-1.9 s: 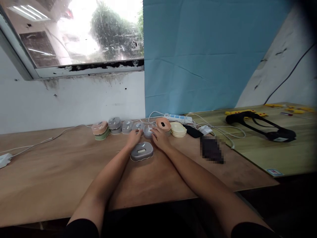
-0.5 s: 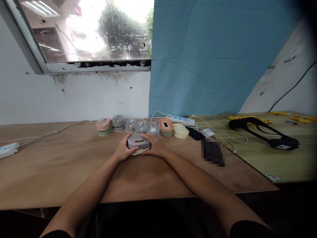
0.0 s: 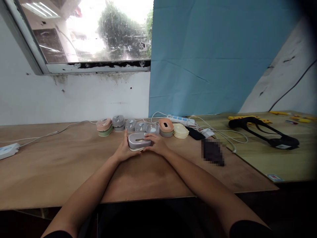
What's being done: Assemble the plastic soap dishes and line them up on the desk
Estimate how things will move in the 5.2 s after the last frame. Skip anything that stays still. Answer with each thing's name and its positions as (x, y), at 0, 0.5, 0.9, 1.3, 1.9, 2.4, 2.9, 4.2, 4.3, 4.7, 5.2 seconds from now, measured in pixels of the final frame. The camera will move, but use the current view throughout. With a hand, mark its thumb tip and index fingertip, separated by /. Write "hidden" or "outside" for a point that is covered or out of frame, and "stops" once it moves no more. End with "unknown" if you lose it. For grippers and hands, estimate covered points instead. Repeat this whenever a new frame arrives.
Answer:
grey slotted soap dish insert: (139, 140) (167, 120) (169, 123) (166, 123) stops
cream soap dish base: (138, 149) (140, 145) (139, 145) (140, 146) (140, 145) (146, 133) (193, 122) (179, 127) stops
clear soap dish lid: (141, 126) (141, 126) (141, 126) (141, 126) (141, 126) (141, 126) (141, 126) (141, 126) (141, 126) (141, 126) (140, 133)
grey slotted soap dish insert: (141, 128) (141, 128) (141, 128) (141, 128) (141, 128) (141, 128) (141, 128) (141, 128) (141, 128) (141, 128) (140, 136)
left hand: (140, 153)/(126, 129) (140, 154)/(132, 131) (140, 154)/(133, 133) (140, 155)/(134, 133) (140, 153)/(134, 134) (134, 147)/(131, 132) (135, 145)/(133, 134) (136, 145)/(134, 135) (136, 145)/(136, 137) (138, 133)/(135, 124) (142, 138)/(139, 135)
right hand: (144, 151)/(144, 140) (175, 123)/(175, 123) (171, 124)/(176, 120) (173, 124)/(176, 122) (162, 129)/(166, 122) (154, 135)/(153, 130) (199, 124)/(195, 122) (190, 125)/(190, 123) (187, 125)/(186, 123) (181, 126)/(180, 125) (178, 126)/(177, 125)

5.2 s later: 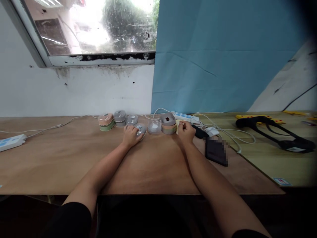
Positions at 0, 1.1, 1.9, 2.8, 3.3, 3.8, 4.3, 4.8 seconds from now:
clear soap dish lid: (140, 129) (139, 142) (145, 133) (152, 129) (156, 127) (156, 129) (156, 126) (154, 126)
grey slotted soap dish insert: (141, 132) (139, 145) (140, 148) stops
left hand: (143, 134)/(140, 130) (132, 151)/(136, 134) (134, 149)/(135, 134) (135, 150)/(137, 135) (135, 149)/(137, 136) (135, 148)/(137, 136) stops
right hand: (180, 123)/(180, 122) (144, 152)/(142, 137) (150, 135)/(150, 133) (163, 128)/(160, 120) (166, 126)/(165, 117) (166, 124)/(164, 120) (166, 124)/(164, 123) (157, 130)/(161, 129)

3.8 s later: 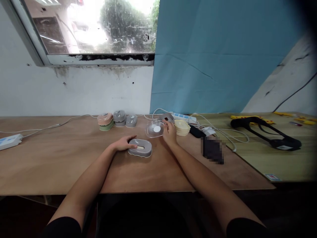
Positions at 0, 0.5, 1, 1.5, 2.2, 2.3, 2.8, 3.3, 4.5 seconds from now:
clear soap dish lid: (156, 129) (155, 126) (153, 126) (154, 121) (153, 119) (155, 120) (154, 124) stops
grey slotted soap dish insert: (140, 147) (140, 147) (140, 147) (140, 148) (140, 147) (140, 148) (140, 147) (140, 148) (139, 140)
cream soap dish base: (140, 155) (140, 155) (140, 155) (140, 156) (140, 155) (140, 155) (139, 155) (140, 155) (141, 148)
right hand: (165, 124)/(163, 120) (165, 124)/(164, 123) (156, 129)/(160, 129) (154, 130)/(156, 129) (154, 130)/(154, 127) (155, 129)/(155, 128) (154, 130)/(154, 124) (151, 133)/(153, 122) (155, 128)/(156, 124)

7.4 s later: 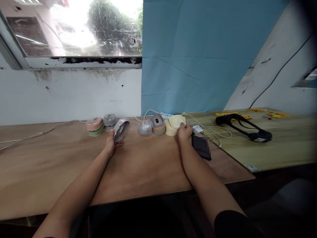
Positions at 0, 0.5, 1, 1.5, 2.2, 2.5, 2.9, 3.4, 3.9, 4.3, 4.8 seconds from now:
grey slotted soap dish insert: (121, 130) (121, 130) (121, 130) (122, 130) (135, 133) (160, 115) (158, 118) stops
cream soap dish base: (177, 122) (171, 123) stops
left hand: (112, 129)/(121, 132) (112, 129)/(121, 132) (111, 129)/(121, 132) (112, 129)/(123, 132) (124, 132)/(137, 136) (123, 132)/(136, 137) (122, 132)/(136, 137) (122, 132)/(135, 137) (128, 135)/(130, 137) (130, 134)/(129, 129) (129, 132)/(125, 125)
right hand: (183, 123)/(181, 123) (178, 124)/(178, 126) (174, 124)/(178, 122) (173, 122)/(182, 116) (144, 135)/(141, 135) (163, 125)/(160, 123) (163, 125)/(159, 121) (158, 126)/(157, 121) (157, 127)/(156, 122) (136, 147)/(134, 147) (137, 146)/(139, 147)

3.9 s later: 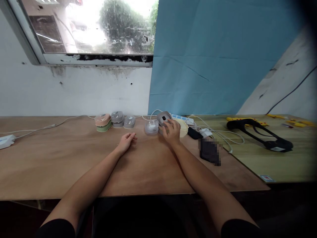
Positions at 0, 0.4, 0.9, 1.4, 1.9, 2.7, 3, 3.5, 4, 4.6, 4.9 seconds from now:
clear soap dish lid: (129, 120) (129, 120) (129, 125) (134, 136) (140, 140) (139, 128) (145, 123) (151, 126) stops
grey slotted soap dish insert: (129, 124) (129, 124) (130, 127) (135, 139) (140, 143) (138, 147) (141, 145) (141, 145) (141, 144) (141, 137) (141, 136)
cream soap dish base: hidden hidden hidden hidden hidden (138, 154) (142, 152) (143, 152) (144, 151) (143, 142) (143, 139)
left hand: (135, 134)/(136, 135) (137, 133)/(136, 127) (136, 130)/(132, 123) (135, 141)/(135, 132) (139, 152)/(140, 135) (130, 131)/(134, 126) (135, 133)/(136, 129) (141, 140)/(141, 137) (143, 154)/(142, 138) (139, 141)/(140, 134) (138, 137)/(141, 135)
right hand: (164, 127)/(163, 123) (141, 145)/(140, 145) (143, 145)/(144, 146) (143, 142)/(142, 135) (141, 149)/(140, 135) (138, 146)/(137, 138) (150, 133)/(146, 128) (154, 128)/(153, 123) (150, 134)/(148, 129) (149, 135)/(147, 128) (151, 133)/(150, 132)

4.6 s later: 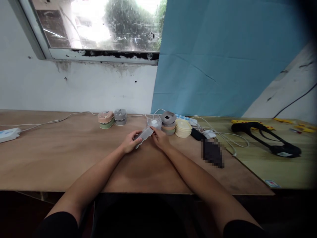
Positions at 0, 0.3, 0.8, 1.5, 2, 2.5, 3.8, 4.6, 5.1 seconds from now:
grey slotted soap dish insert: (144, 136) (144, 134) (134, 129) (136, 131) stops
cream soap dish base: (145, 140) (146, 138) (152, 131) (187, 123) (184, 124) (184, 123) (184, 122) (182, 123) (188, 127)
left hand: (141, 139)/(142, 132) (141, 135)/(143, 133) (130, 126)/(135, 128) stops
right hand: (151, 134)/(149, 127) (154, 131)/(152, 131) (164, 126)/(165, 125) (193, 126)/(203, 124) (190, 124)/(194, 122) (183, 124)/(192, 125) (184, 126)/(186, 126) (187, 123)/(186, 128) (173, 122)/(174, 116)

